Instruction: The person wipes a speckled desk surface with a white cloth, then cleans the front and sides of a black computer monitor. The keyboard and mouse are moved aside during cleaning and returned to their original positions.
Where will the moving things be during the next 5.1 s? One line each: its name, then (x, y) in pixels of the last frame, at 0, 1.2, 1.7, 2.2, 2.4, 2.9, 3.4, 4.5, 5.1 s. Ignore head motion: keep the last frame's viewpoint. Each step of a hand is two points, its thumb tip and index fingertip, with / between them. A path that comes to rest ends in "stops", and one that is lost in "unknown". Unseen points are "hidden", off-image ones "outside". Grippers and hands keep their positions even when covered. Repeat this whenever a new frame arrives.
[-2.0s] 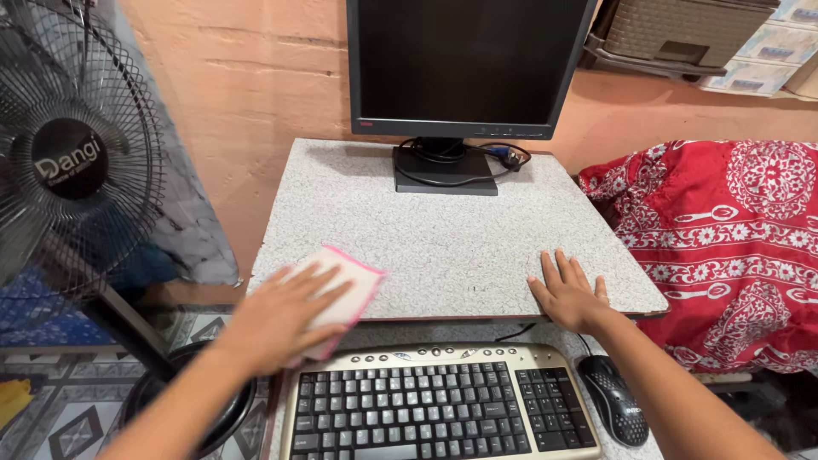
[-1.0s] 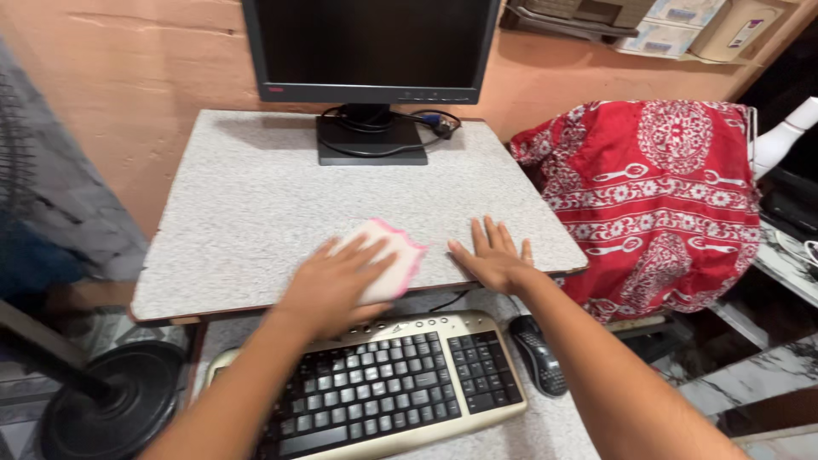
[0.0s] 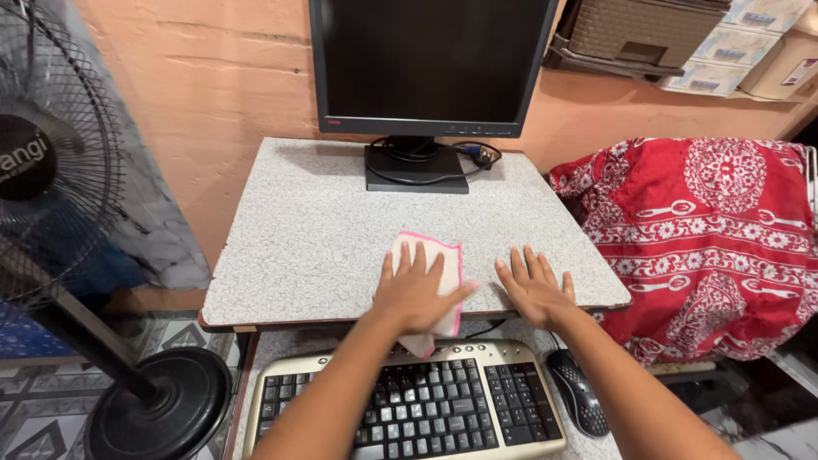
white cloth with pink trim: (423, 284) (452, 285) (500, 294) (481, 289) (577, 288) (492, 288) (361, 300) (408, 288) (328, 268)
left hand: (471, 286)/(436, 248) (324, 284)/(312, 244) (324, 287)/(310, 246) (327, 285)/(314, 244) (327, 286)/(313, 245) (328, 286)/(314, 245) (321, 279)/(311, 241) (436, 298)/(426, 261) (364, 257)/(348, 224)
right hand: (497, 269)/(518, 247) (455, 337)/(435, 274) (506, 333)/(478, 285) (469, 317)/(464, 274) (560, 296)/(556, 260) (443, 293)/(479, 267) (420, 294)/(389, 258) (472, 285)/(477, 251) (473, 286)/(478, 253)

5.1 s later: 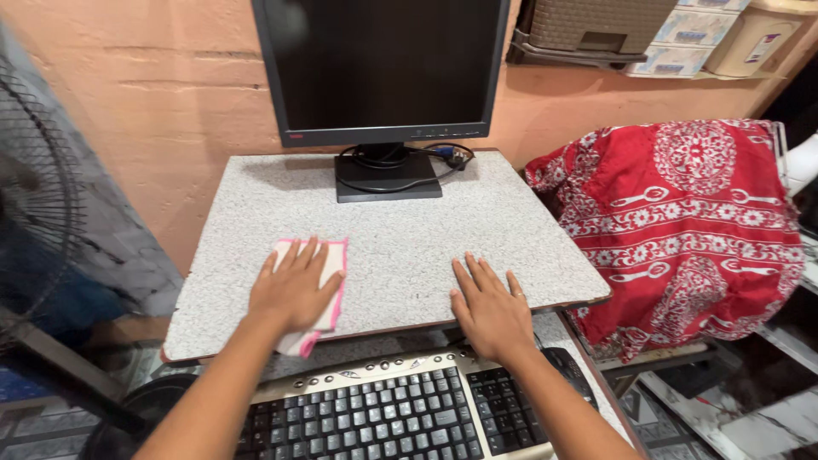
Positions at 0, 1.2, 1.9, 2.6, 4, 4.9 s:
white cloth with pink trim: (307, 289) (388, 255) (278, 280) (374, 236) (387, 251) (343, 250)
left hand: (343, 274)/(326, 241) (413, 243)/(394, 215) (306, 265)/(292, 236) (401, 224)/(383, 199) (353, 250)/(349, 242) (372, 265)/(368, 239)
right hand: (456, 295)/(459, 260) (457, 293)/(460, 260) (447, 260)/(460, 238) (443, 256)/(458, 231) (446, 258)/(465, 229) (445, 259)/(458, 235)

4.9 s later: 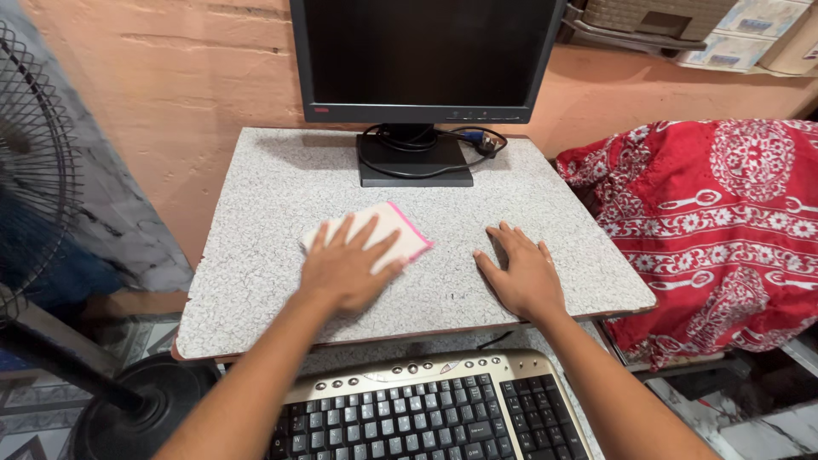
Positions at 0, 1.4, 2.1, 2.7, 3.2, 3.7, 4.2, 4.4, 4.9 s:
white cloth with pink trim: (371, 243) (245, 212) (274, 159) (256, 161) (250, 219) (393, 257) (246, 281) (307, 279) (406, 273)
left hand: (404, 261)/(396, 231) (279, 222)/(288, 195) (303, 160)/(295, 153) (284, 161)/(268, 141) (287, 223)/(265, 196) (420, 276)/(408, 240) (292, 295)/(272, 256) (347, 291)/(327, 253) (333, 260)/(345, 220)
right hand: (479, 256)/(493, 230) (492, 243)/(491, 224) (404, 204)/(423, 180) (405, 205)/(423, 181) (491, 274)/(505, 240) (519, 296)/(526, 258) stops

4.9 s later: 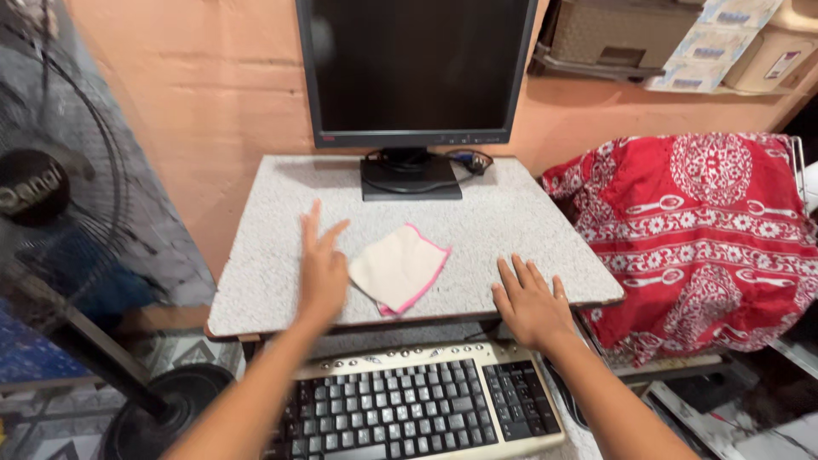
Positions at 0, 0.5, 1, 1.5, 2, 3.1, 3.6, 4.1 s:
white cloth with pink trim: (399, 270) (399, 270) (339, 267) (538, 280) (339, 295) (357, 295) (574, 294) (401, 269)
left hand: (337, 256)/(347, 223) (303, 273)/(291, 245) (289, 275)/(287, 248) (287, 277)/(286, 251) (286, 276)/(288, 248) (289, 273)/(289, 246) stops
right hand: (498, 292)/(505, 261) (495, 285)/(502, 253) (301, 298)/(314, 252) (511, 297)/(519, 258) (293, 329)/(317, 282) (323, 317)/(336, 279) (548, 290)/(560, 264) (365, 285)/(385, 250)

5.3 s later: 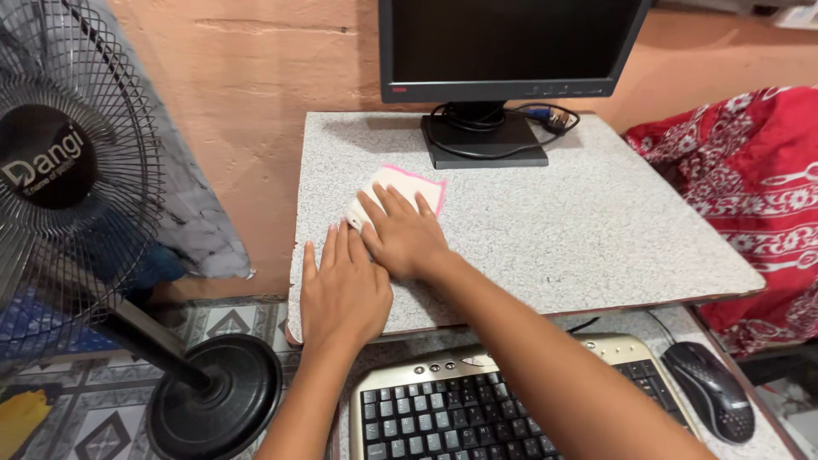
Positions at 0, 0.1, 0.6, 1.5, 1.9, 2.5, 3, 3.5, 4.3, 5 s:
white cloth with pink trim: (397, 207) (396, 203) (685, 228) (497, 214) (627, 181) (712, 268) (527, 287) (687, 290) (535, 302) (481, 307)
left hand: (382, 265)/(353, 224) (380, 261)/(351, 222) (381, 265)/(357, 226) (446, 222)/(437, 192) (451, 218)/(441, 189) (451, 230)/(451, 210) (413, 304)/(390, 251) stops
right hand: (367, 230)/(369, 193) (373, 220)/(370, 183) (648, 230)/(660, 200) (458, 225)/(468, 188) (588, 180)/(604, 155) (677, 267)/(700, 234) (480, 288)/(508, 249) (652, 290)/(661, 249) (531, 340)/(508, 293) (467, 335)/(437, 305)

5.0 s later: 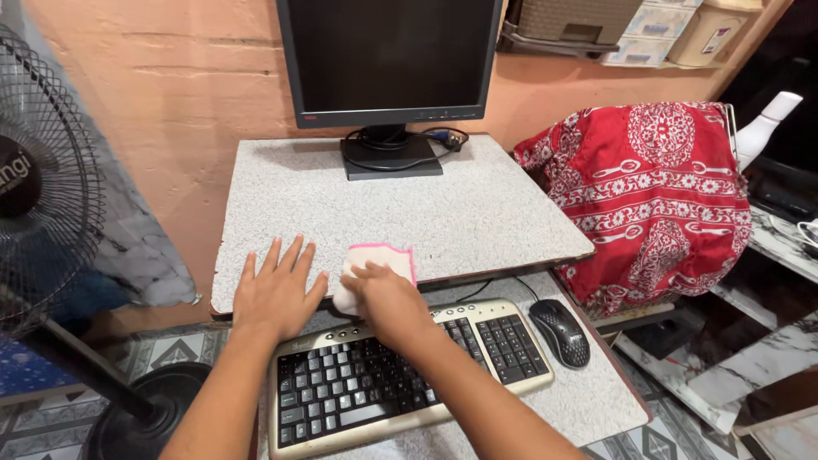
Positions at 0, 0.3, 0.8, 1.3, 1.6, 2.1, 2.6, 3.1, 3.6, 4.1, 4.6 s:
white cloth with pink trim: (376, 273) (474, 265) (381, 256) (516, 244) (526, 247) (504, 224) (392, 207) (548, 210) (447, 258) (523, 240) (428, 250)
left hand: (324, 277)/(310, 240) (326, 276)/(314, 240) (328, 276)/(313, 241) (328, 278)/(312, 243) (356, 248)/(341, 215) (360, 233)/(342, 205) (351, 237)/(343, 209) (359, 231)/(346, 206) (358, 243)/(344, 221) (340, 260)/(325, 231) (340, 263)/(325, 232)
right hand: (366, 296)/(341, 274) (468, 277)/(459, 265) (395, 269)/(391, 252) (501, 249)/(505, 250) (515, 253)/(524, 249) (485, 223)/(491, 215) (375, 214)/(371, 199) (529, 208)/(534, 195) (401, 276)/(425, 244) (519, 248)/(524, 228) (416, 266)/(443, 242)

